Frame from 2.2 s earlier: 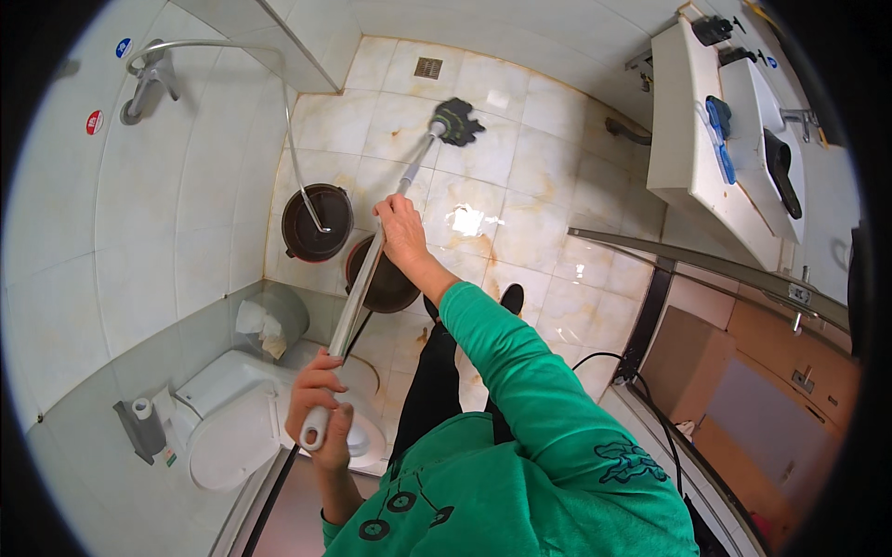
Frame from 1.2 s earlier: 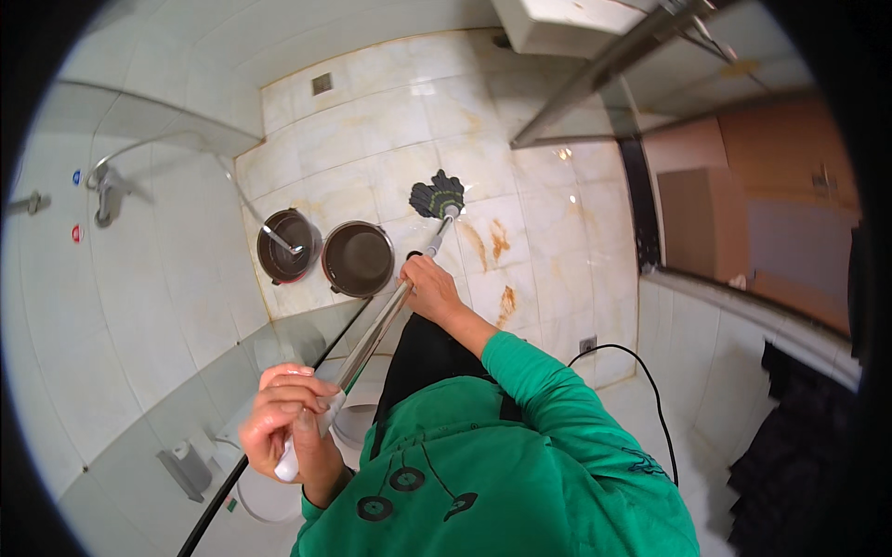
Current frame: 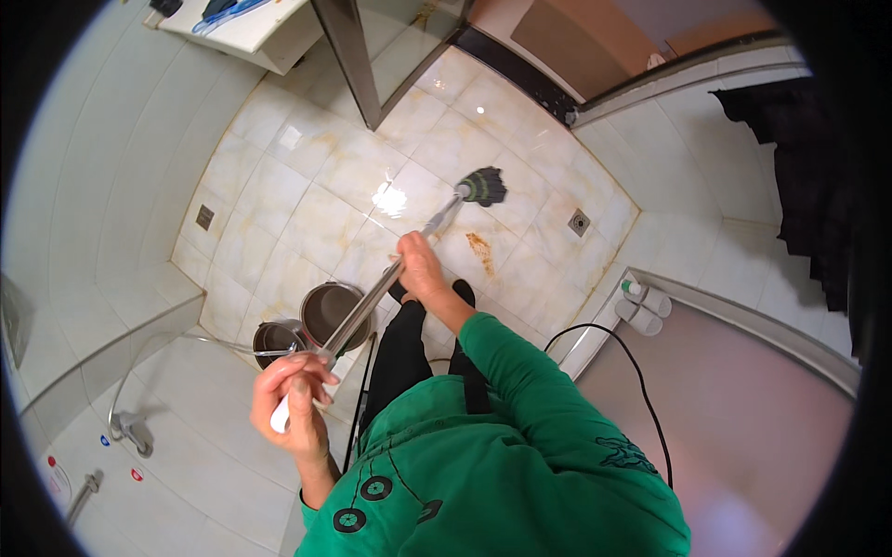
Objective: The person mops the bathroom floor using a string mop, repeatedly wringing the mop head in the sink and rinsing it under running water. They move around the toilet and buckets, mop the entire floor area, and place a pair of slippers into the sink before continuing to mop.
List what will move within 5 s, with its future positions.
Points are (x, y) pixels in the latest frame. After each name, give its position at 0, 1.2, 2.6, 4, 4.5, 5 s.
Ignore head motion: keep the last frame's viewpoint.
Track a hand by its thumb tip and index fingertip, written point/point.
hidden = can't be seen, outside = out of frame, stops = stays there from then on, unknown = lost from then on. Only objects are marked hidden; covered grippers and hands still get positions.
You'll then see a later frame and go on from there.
gray string mop with metal handle: (397, 269) (509, 308) (569, 193) (581, 143) (514, 211) (506, 210)
left hand: (293, 384)/(293, 363) (400, 366)/(375, 342) (625, 98)/(612, 107) (677, 38)/(672, 48) (604, 112)/(603, 121) (628, 144)/(618, 151)
right hand: (395, 256)/(404, 253) (502, 295)/(499, 292) (518, 195)/(522, 193) (535, 137)/(544, 140) (479, 213)/(480, 217) (462, 202)/(469, 204)

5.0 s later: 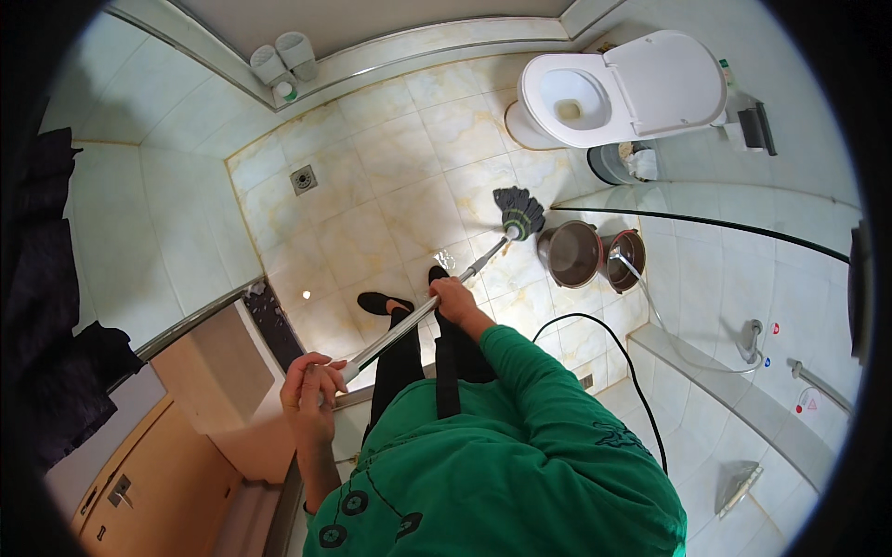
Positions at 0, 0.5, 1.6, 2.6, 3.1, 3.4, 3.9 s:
gray string mop with metal handle: (432, 302) (388, 323) (256, 290) (304, 342) (444, 503) (444, 503) (500, 538)
left hand: (314, 366)/(328, 359) (266, 373)/(283, 368) (232, 408)/(224, 394) outside (494, 378)/(475, 348) (534, 401)/(497, 387) (551, 473)/(537, 469)
right hand: (438, 299)/(434, 294) (400, 319)/(399, 318) (284, 264)/(272, 264) (324, 371)/(320, 364) (387, 556)/(380, 541) outside unknown

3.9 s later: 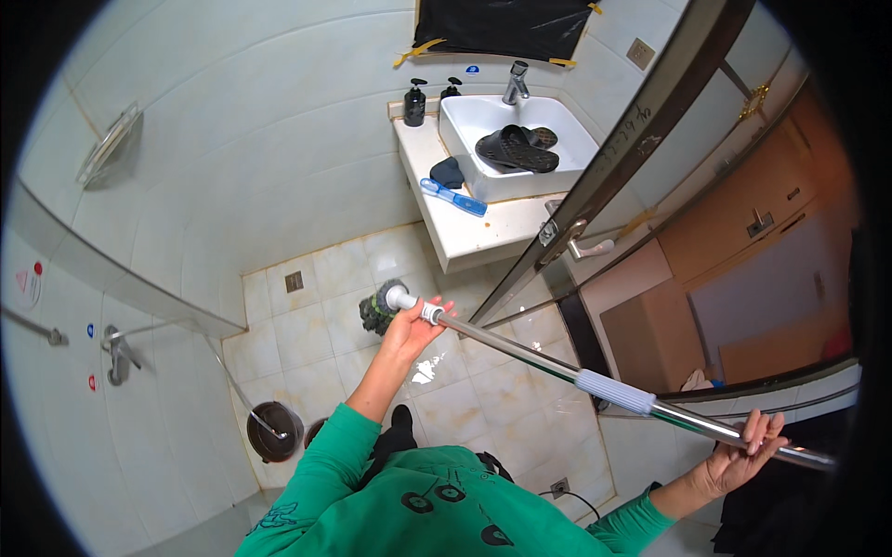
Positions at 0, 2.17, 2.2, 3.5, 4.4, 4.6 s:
gray string mop with metal handle: (578, 377) (493, 180) (493, 177) (501, 253) (481, 277) (488, 252)
black slipper: (517, 155) (531, 146) (531, 147) (539, 113) stops
black slipper: (530, 136) (530, 136) (530, 136) (530, 136) (548, 130) (546, 113)
left hand: (419, 298)/(429, 299) (508, 178)/(527, 163) (510, 177)/(526, 164) (493, 149)/(489, 147) (537, 145)/(539, 133) (522, 142)/(528, 134)
right hand: (783, 444)/(774, 427) (449, 252)/(472, 270) (447, 251)/(471, 269) (517, 461)/(493, 433) (473, 449)/(479, 432) (495, 393)/(493, 376)

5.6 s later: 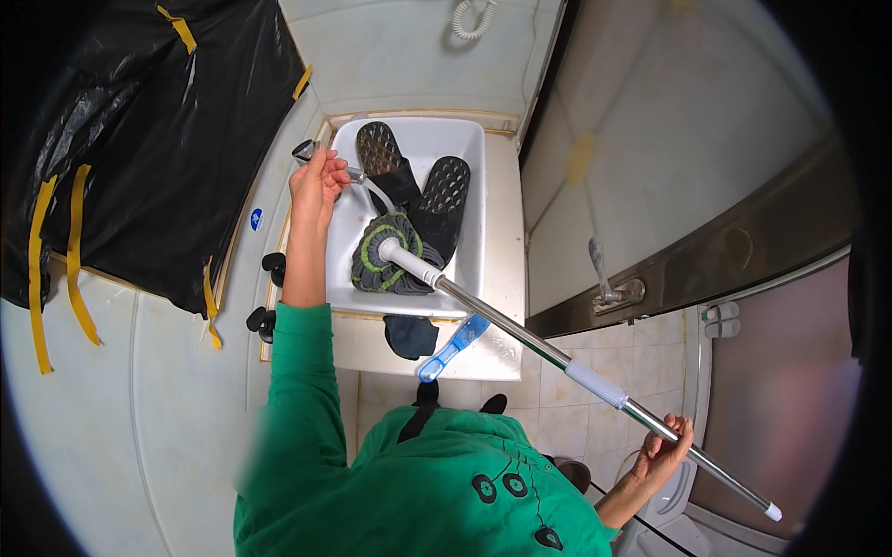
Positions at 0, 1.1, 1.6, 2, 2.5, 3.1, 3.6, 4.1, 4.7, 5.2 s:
gray string mop with metal handle: (544, 348) (528, 327) (538, 301) (533, 305) (464, 267) (473, 267) (455, 300) (437, 352) (433, 319) (431, 293)
left hand: (317, 146)/(333, 155) (398, 231)/(410, 234) (408, 180)/(429, 190) (411, 211)/(442, 221) (398, 243)/(429, 245) (357, 219)/(408, 201) (392, 197)/(404, 194) (395, 206)/(368, 184) (364, 210)/(374, 229) (366, 196)/(403, 198)
right hand: (692, 422)/(679, 422) (681, 431)/(674, 427) (663, 426)/(651, 421) (517, 356)/(520, 347) (486, 304)/(486, 279) (482, 306)/(481, 278) (463, 324)/(458, 303) (427, 311)/(420, 314) (430, 293)/(420, 287) (435, 301)/(424, 293)

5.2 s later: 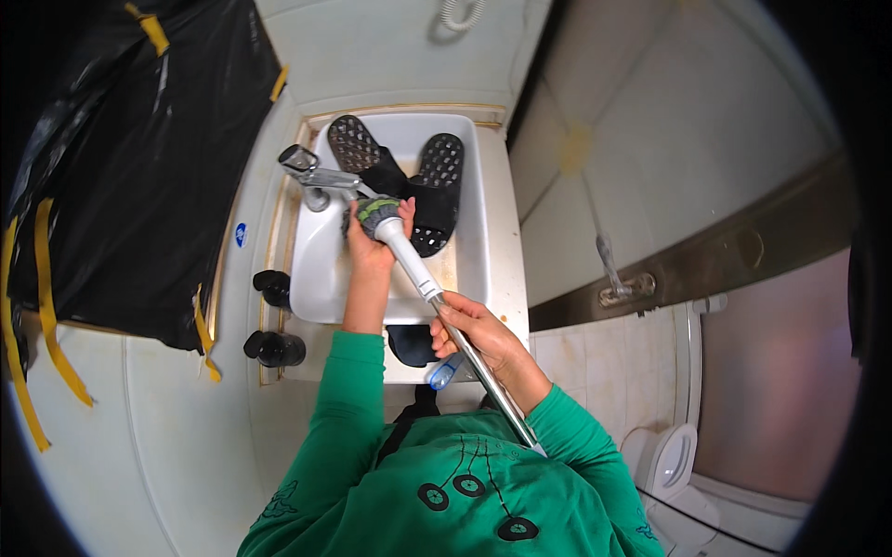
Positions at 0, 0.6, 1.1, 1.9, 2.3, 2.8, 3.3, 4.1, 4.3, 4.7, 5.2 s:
gray string mop with metal handle: (435, 298) (442, 290) (445, 278) (425, 273) (460, 283) (466, 296) (458, 301) (454, 284) (453, 265) (470, 263) (451, 261)
left hand: (356, 200)/(395, 200) (394, 200)/(403, 198) (384, 182)/(388, 217) (332, 246)/(371, 253) (344, 250)/(377, 223) (327, 219)/(383, 193) (394, 205)/(393, 206) (420, 207)/(397, 186) (368, 188)/(384, 193) (363, 206)/(374, 194) (358, 220)/(379, 219)
right hand: (443, 307)/(429, 299) (400, 211)/(425, 196) (406, 197)/(393, 214) (380, 193)/(373, 205) (432, 190)/(406, 202) (448, 216)/(417, 230) (427, 236)/(408, 250) (403, 258)/(423, 237) (404, 234)/(418, 205) (417, 212)/(425, 195) (378, 208)/(389, 187)

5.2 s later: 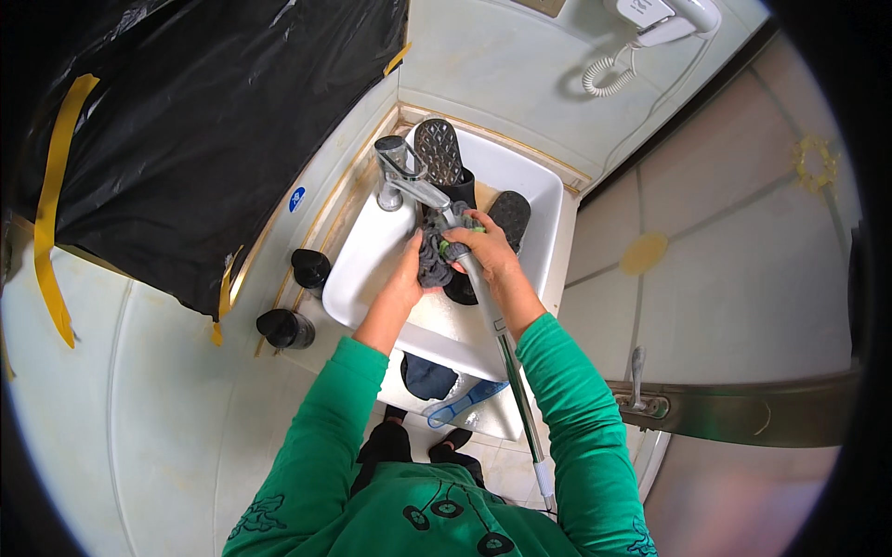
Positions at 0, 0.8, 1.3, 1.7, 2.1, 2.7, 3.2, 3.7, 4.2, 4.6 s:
gray string mop with metal handle: (491, 309) (494, 300) (494, 313) (485, 335) (475, 355) (471, 351) (496, 347) (476, 353) (471, 362) (469, 372)
left hand: (416, 232)/(435, 238) (407, 233)/(422, 237) (410, 245)/(467, 233) (373, 237)/(436, 203) (454, 248)/(448, 237) (475, 268)/(470, 247) (454, 255)/(451, 227) (410, 257)/(438, 219) (439, 264)/(443, 248) (429, 250)/(429, 271)
right hand: (446, 233)/(461, 214) (465, 213)/(466, 204) (488, 229)/(483, 216) (489, 278)/(470, 276) (454, 318)/(452, 300) (433, 281)/(442, 281) (494, 298)/(474, 299) (475, 300)/(445, 306) (474, 311)/(437, 312) (469, 324)/(432, 323)

